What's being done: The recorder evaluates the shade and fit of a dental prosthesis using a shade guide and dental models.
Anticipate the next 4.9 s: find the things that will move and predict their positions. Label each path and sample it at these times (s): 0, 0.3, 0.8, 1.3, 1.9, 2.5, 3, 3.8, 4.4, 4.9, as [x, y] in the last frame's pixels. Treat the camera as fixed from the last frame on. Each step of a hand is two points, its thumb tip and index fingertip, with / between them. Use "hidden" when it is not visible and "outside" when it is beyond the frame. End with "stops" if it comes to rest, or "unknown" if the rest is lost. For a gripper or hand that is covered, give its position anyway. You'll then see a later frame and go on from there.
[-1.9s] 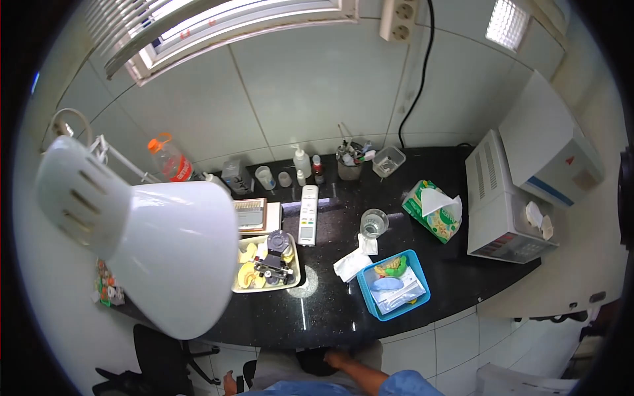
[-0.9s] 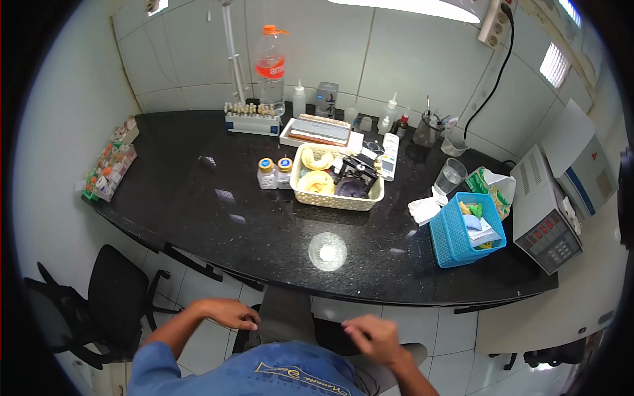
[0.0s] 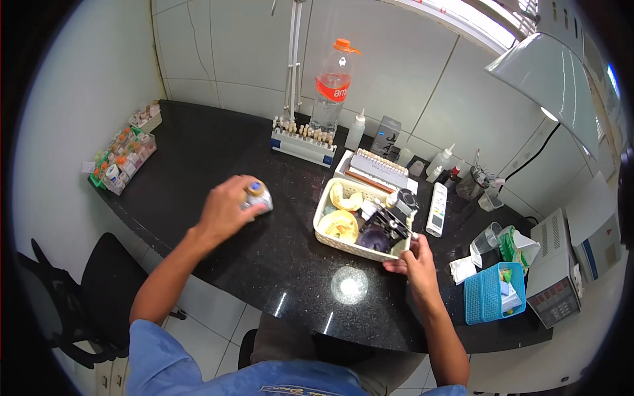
small jar with orange and blue lid: [259, 196] [191, 167] stops
cream basket with articulator and dental casts: [364, 220] [317, 199] [300, 194] [300, 194] [299, 193] [290, 184] [284, 179] stops
VITA shade guide with brown case: [377, 170] [377, 170] [377, 172] [384, 198] [391, 229] [395, 186] [388, 186] [393, 189] stops
white brush box with hinged lid: [374, 179] [374, 179] [376, 188] [373, 207] [382, 241] [395, 242] [395, 242] [396, 241] [381, 274] [382, 276]
dark blue-gray brush: hidden hidden hidden hidden hidden hidden hidden hidden [393, 274] [376, 271]
left hand: [261, 206]/[255, 184] [195, 170]/[185, 160] [190, 170]/[181, 162] [189, 156]/[172, 134] [276, 218]/[274, 208] [269, 207]/[265, 201] [307, 238]/[307, 228] [348, 226]/[341, 225] [347, 242]/[346, 233] [352, 291]/[360, 264]
right hand: [402, 252]/[403, 235] [355, 226]/[358, 212] [382, 201]/[392, 155] [385, 231]/[407, 193] [390, 260]/[408, 212] [398, 212]/[410, 176] [393, 210]/[400, 172] [424, 283]/[434, 271] [451, 234]/[448, 229] [398, 270]/[401, 266]

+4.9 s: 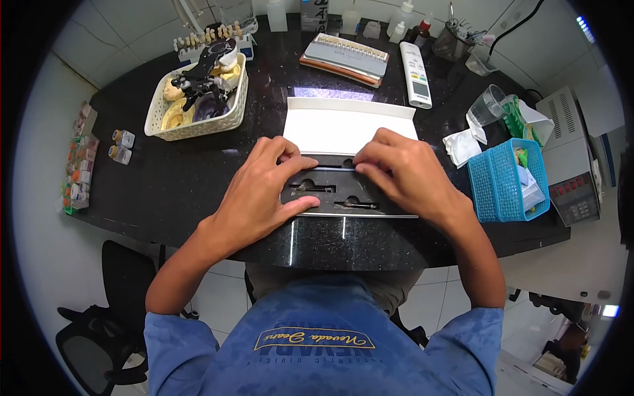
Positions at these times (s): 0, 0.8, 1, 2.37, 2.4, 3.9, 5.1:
VITA shade guide with brown case: [345, 59] [345, 59] [345, 59] [345, 59] [345, 59] [345, 59] [335, 102]
white brush box with hinged lid: [349, 173] [353, 175] [365, 168] [365, 168] [365, 168] [350, 169] [201, 206]
dark blue-gray brush: [337, 168] [401, 155] [459, 179] [481, 221] [481, 222] [454, 206] [375, 75]
left hand: [313, 203]/[313, 165] [319, 209]/[321, 164] [347, 211]/[357, 174] [404, 193]/[413, 195] [404, 192]/[414, 194] [387, 202]/[384, 194] [225, 233]/[219, 225]
right hand: [369, 161]/[373, 155] [415, 167]/[421, 164] [463, 188]/[471, 181] [497, 233]/[495, 221] [496, 233]/[494, 221] [443, 199]/[438, 202] [353, 138]/[357, 74]

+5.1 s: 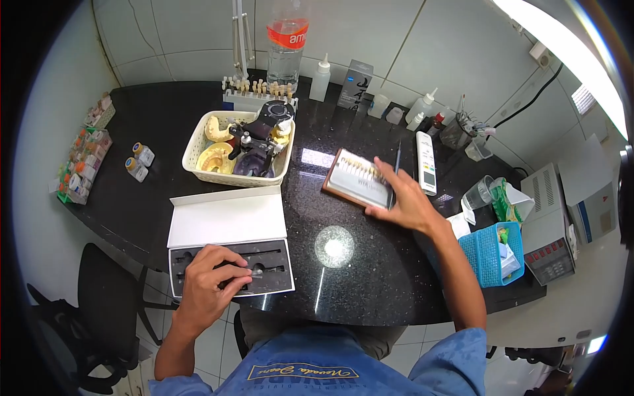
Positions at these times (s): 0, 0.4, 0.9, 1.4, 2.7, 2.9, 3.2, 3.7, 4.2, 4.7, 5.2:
VITA shade guide with brown case: [360, 180] [364, 175] [363, 144] [370, 146] stops
white stain palette: hidden [358, 213] [358, 213] [350, 207] [378, 245] stops
dark blue-gray brush: [397, 163] [405, 155] [394, 125] [371, 175] [422, 243] [427, 257] stops
blue basket with green impression and packets: [493, 253] [493, 253] [493, 253] [493, 253] [493, 253] [493, 253] [493, 253] [493, 253] [494, 256] [519, 275] [496, 272]
blue basket with pink and yellow dental models: hidden hidden hidden hidden hidden hidden hidden hidden [468, 272] [478, 255] [473, 241]
green dental impression: [503, 236] [503, 236] [503, 236] [503, 236] [503, 236] [503, 236] [503, 239] [507, 247] [508, 246] [531, 262] [505, 266]
left hand: [250, 282]/[246, 274] [253, 283]/[247, 271] [250, 286]/[247, 275] [243, 277]/[242, 272] outside [413, 395]/outside [421, 377]/[417, 375] [436, 323]/[454, 264] [466, 294]/[474, 225] [451, 288]/[470, 218] [437, 280]/[454, 204]
right hand: [369, 214]/[381, 157] [378, 206]/[387, 149] [371, 168]/[385, 122] [354, 235]/[367, 178] [423, 253]/[431, 251] [441, 277]/[450, 271] [511, 239]/[516, 236] [523, 252]/[526, 248] [516, 257]/[514, 266] [539, 275]/[535, 281] [514, 278]/[511, 285]

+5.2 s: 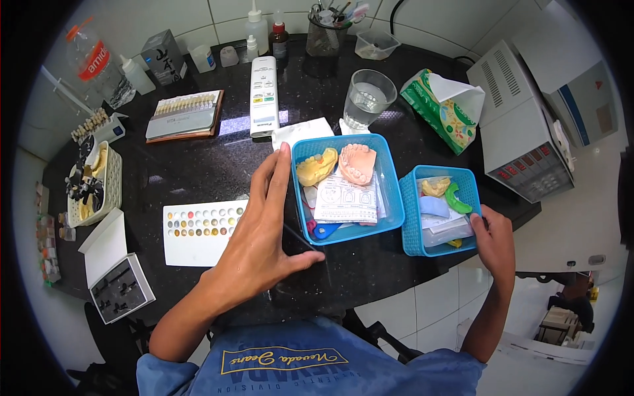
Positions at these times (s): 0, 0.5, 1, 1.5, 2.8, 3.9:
blue basket with green impression and packets: [442, 210] [432, 199] stops
green dental impression: [456, 199] [444, 189] stops
left hand: [314, 255]/[282, 142] [255, 276]/[262, 256] [299, 344]/[306, 324] [271, 364]/[276, 347] [185, 361]/[188, 344] [183, 301]/[178, 289]
right hand: [477, 214]/[477, 223] [474, 200]/[473, 199] [376, 173]/[386, 174] [84, 356]/[99, 321] [219, 87]/[218, 75] outside

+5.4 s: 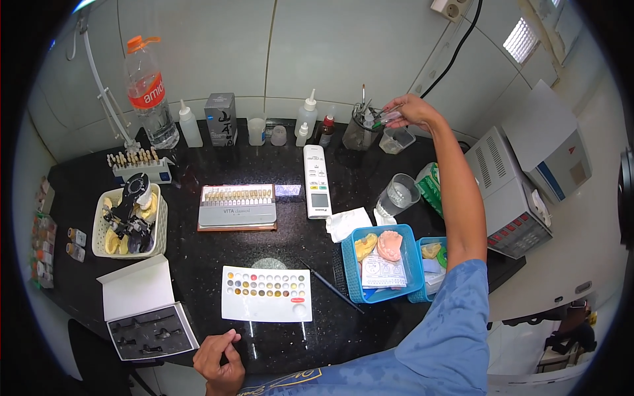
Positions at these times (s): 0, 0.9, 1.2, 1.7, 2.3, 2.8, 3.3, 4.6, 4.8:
lavender plastic spatula: [392, 115] [438, 112] [424, 170] [412, 173] [418, 174] [429, 183] [413, 180] [447, 178] [427, 198]
white tissue: [348, 224] [348, 224] [348, 224] [348, 224] [348, 224] [351, 216] [374, 186] [356, 197] [357, 175]
left hand: [225, 341]/[232, 332] [225, 342]/[230, 333] [228, 341]/[231, 331] [225, 358]/[229, 351] [282, 248]/[287, 236] [338, 208]/[334, 200] [355, 177]/[349, 178] [366, 190]/[360, 183] [345, 184]/[351, 163]
right hand: [395, 111]/[384, 111] [464, 94]/[460, 91] [447, 149]/[442, 144] [423, 171]/[420, 165] [428, 174]/[424, 169] [444, 177]/[442, 171] [435, 173]/[430, 170] [461, 181]/[460, 180] [453, 201]/[453, 200]

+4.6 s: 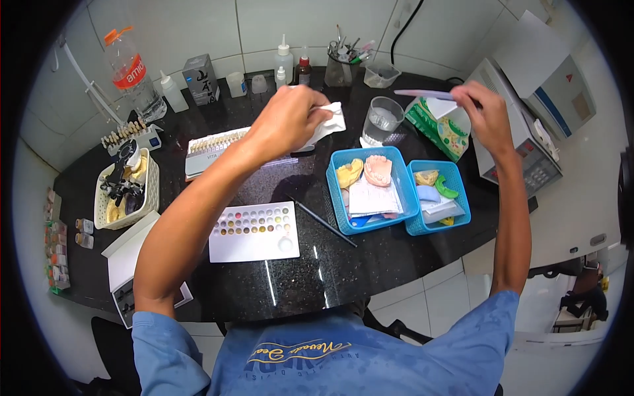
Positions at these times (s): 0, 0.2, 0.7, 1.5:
lavender plastic spatula: [428, 94] [407, 114] [373, 218] [326, 268]
white tissue: [330, 121] [333, 104] [331, 126] [331, 126]
left hand: [340, 113]/[334, 108] [323, 115]/[327, 96] [358, 240]/[320, 250] [280, 315]/[273, 300]
right hand: [443, 95]/[443, 96] [435, 114]/[437, 115] [395, 220]/[390, 211] [359, 273]/[340, 254]

